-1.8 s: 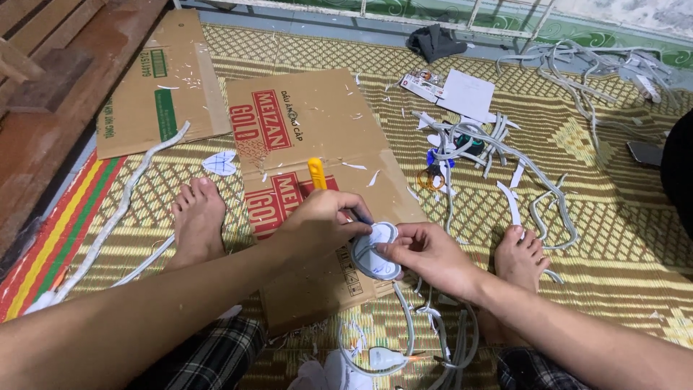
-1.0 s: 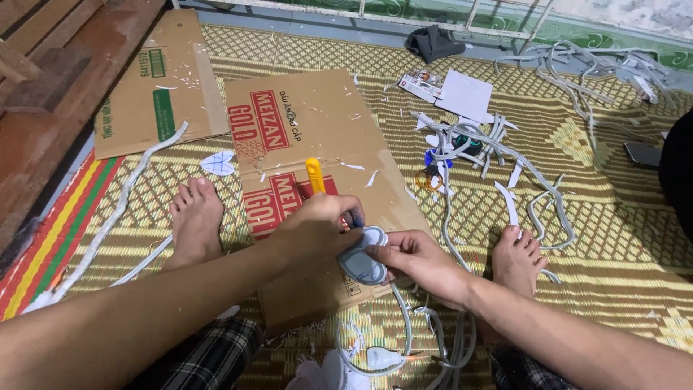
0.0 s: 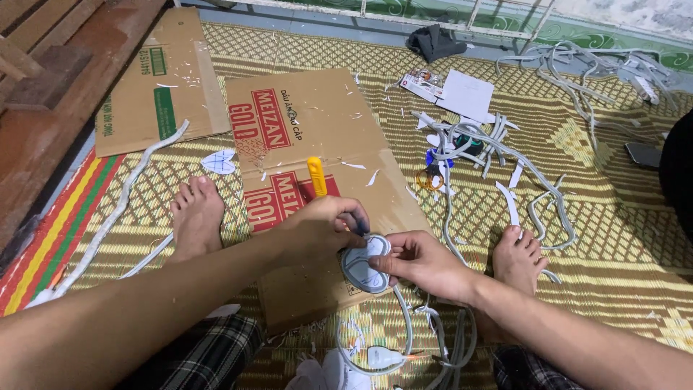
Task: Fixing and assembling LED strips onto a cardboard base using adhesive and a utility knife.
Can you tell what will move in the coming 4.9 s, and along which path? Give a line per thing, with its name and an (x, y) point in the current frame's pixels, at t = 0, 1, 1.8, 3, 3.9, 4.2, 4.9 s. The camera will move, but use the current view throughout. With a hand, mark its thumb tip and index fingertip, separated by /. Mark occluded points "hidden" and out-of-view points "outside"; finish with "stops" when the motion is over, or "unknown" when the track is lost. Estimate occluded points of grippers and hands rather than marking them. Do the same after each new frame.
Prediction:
heart cutout edged with gray strip: (366, 263) (368, 279) (364, 281) (371, 258) stops
left hand: (359, 245)/(367, 231) (364, 255)/(374, 243) (365, 256)/(367, 246) (358, 257)/(370, 239) (365, 254)/(378, 242) (360, 253)/(372, 242) (369, 256)/(379, 244)
right hand: (374, 261)/(373, 265) (380, 256)/(376, 251) (378, 265)/(374, 255) (385, 241)/(377, 242) (382, 257)/(378, 241) (396, 239)/(394, 255) (383, 269)/(374, 255)

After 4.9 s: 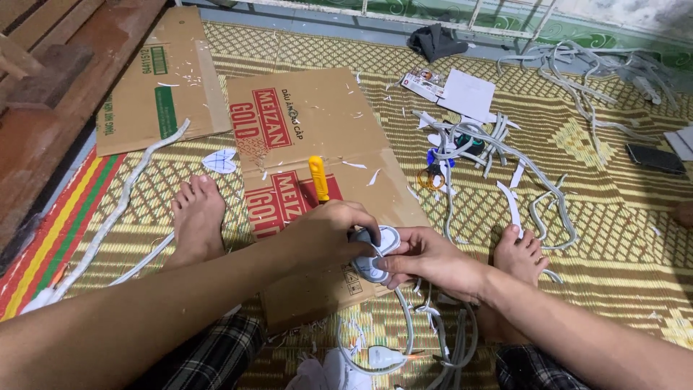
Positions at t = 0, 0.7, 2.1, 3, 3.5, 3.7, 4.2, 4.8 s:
heart cutout edged with gray strip: (376, 253) (375, 248) (382, 225) (372, 230) (374, 240) (373, 250) (375, 255) (368, 256)
left hand: (370, 254)/(379, 242) (363, 243)/(365, 233) (368, 255)/(379, 237) (362, 238)/(365, 234) (369, 245)/(371, 231) (367, 243)/(366, 230) (366, 246)/(368, 231) (357, 243)/(363, 232)
right hand: (384, 267)/(375, 253) (389, 255)/(377, 250) (400, 233)/(386, 229) (402, 237)/(387, 218) (384, 250)/(382, 234) (383, 247)/(380, 225) (383, 249)/(384, 229) (374, 249)/(376, 227)

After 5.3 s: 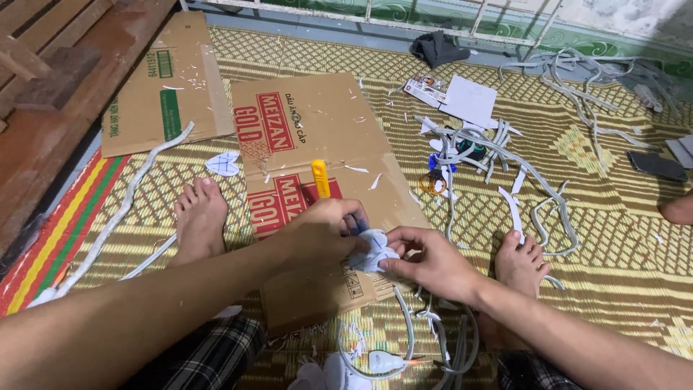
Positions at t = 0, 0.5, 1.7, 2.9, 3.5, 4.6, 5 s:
heart cutout edged with gray strip: (371, 251) (381, 265) (373, 222) stops
short gray LED strip: (151, 258) (151, 258) (151, 258) (151, 258) (151, 258) (151, 258) (132, 253)
left hand: (365, 249)/(363, 236) (368, 284)/(373, 261) (342, 296)/(338, 289) (332, 310)/(330, 298) (327, 294)/(304, 290) (154, 301)/(161, 265) (133, 305)/(152, 273)
right hand: (384, 270)/(380, 251) (383, 249)/(375, 252) (404, 302)/(400, 284) (409, 328)/(396, 319) (491, 306)/(507, 236) (495, 292)/(509, 234) (491, 301)/(508, 229)

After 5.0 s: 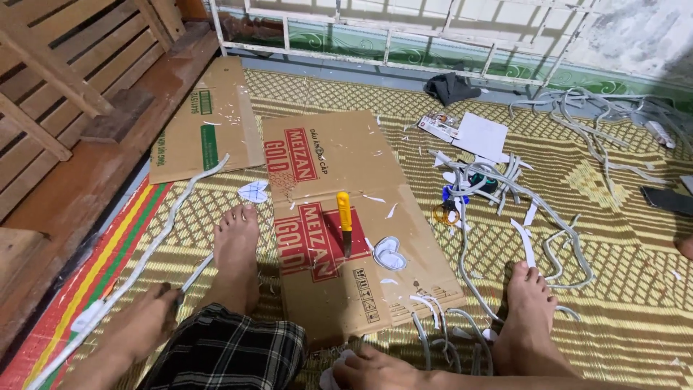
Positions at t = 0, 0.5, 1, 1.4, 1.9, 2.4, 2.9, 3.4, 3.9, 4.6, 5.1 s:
white heart cutout with blue cross lines: hidden hidden hidden (371, 353) (403, 277) (420, 268) (403, 307) (399, 300) (402, 293) (399, 287) (412, 270)
short gray LED strip: (196, 273) (171, 273) (147, 241) (190, 238) (407, 262) (427, 254) (381, 308) (358, 302) (351, 309) (347, 309) (357, 306)
left hand: (162, 326)/(181, 296) (130, 298)/(141, 286) (92, 247)/(102, 240) (120, 236)/(135, 227) (304, 265)/(324, 248) (346, 291)/(354, 281) (392, 314)/(391, 286) (371, 298)/(382, 278) (374, 289)/(379, 277) (375, 281)/(383, 258) (382, 287)/(395, 250)
right hand: (508, 338)/(522, 266) (506, 334)/(522, 264) (376, 371)/(362, 357) (378, 352)/(352, 344) (399, 269)/(387, 261) (421, 258)/(422, 267) (399, 304)/(395, 300) (406, 308)/(398, 272) (402, 299)/(396, 286) (404, 298)/(400, 267) (411, 275)/(411, 266)

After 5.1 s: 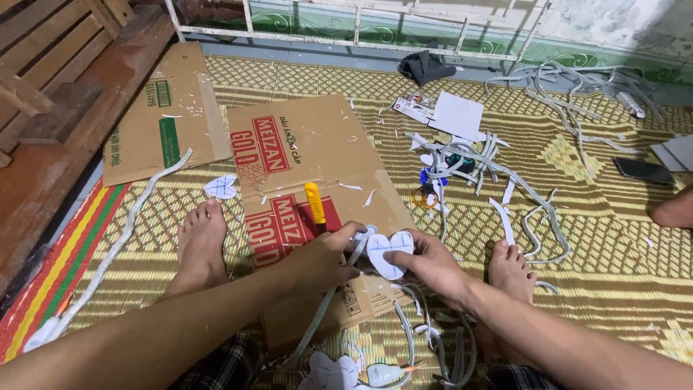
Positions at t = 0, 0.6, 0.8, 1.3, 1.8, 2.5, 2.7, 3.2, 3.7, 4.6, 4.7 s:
white heart cutout with blue cross lines: (390, 253) (386, 250) (380, 248) (379, 236) (382, 235) (386, 227) (385, 227) (387, 218) (388, 216) (363, 220) (362, 217)
short gray LED strip: (326, 300) (315, 299) (361, 263) (368, 257) (371, 254) (375, 249) (376, 249) (372, 243) (358, 299) (371, 281) (377, 285)
left hand: (358, 274)/(370, 234) (357, 273)/(373, 240) (355, 273)/(373, 255) (361, 267)/(375, 254) (360, 266)/(374, 252) (363, 263)/(380, 246) (363, 262)/(381, 245) (366, 255)/(382, 238) (385, 265)/(391, 241) (371, 240)/(362, 212) (368, 238)/(359, 207)
right hand: (388, 259)/(388, 250) (391, 243)/(383, 240) (392, 236)/(383, 237) (393, 241)/(386, 237) (395, 231)/(391, 239) (396, 236)/(393, 235) (395, 235)/(393, 234) (387, 234)/(387, 225) (386, 240)/(388, 227) (396, 235)/(393, 218) (406, 232)/(397, 214)

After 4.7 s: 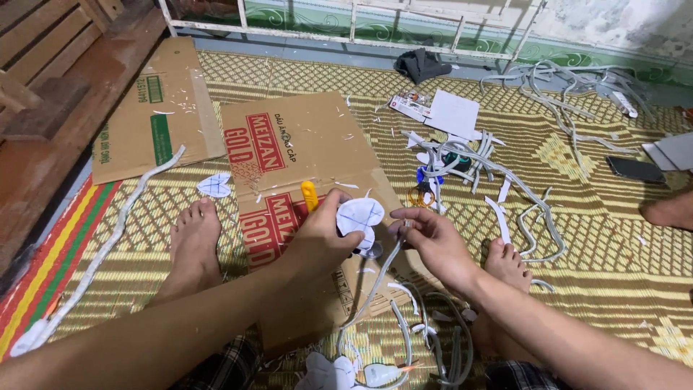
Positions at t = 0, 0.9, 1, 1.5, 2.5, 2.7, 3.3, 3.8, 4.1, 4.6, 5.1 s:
white heart cutout with blue cross lines: (360, 216) (354, 226) (355, 229) (367, 221) (350, 218) stops
short gray LED strip: (375, 284) (422, 303) (389, 222) (403, 211) (381, 225) (380, 227) (377, 232) stops
left hand: (365, 236)/(356, 205) (362, 248)/(360, 222) (373, 252)/(370, 223) (353, 227)/(374, 209) (358, 237)/(362, 214) (360, 239)/(361, 214) (361, 242)/(368, 232) (376, 248)/(372, 233) (382, 243)/(372, 236) (375, 241)/(371, 236) (372, 242)/(372, 236)
right hand: (403, 230)/(394, 213) (386, 236)/(382, 219) (389, 227)/(383, 212) (400, 222)/(394, 210) (386, 241)/(378, 225) (386, 241)/(379, 230) (386, 247)/(381, 235) (388, 245)/(382, 238) (385, 246)/(381, 237) (385, 247)/(381, 232) (385, 249)/(381, 229)

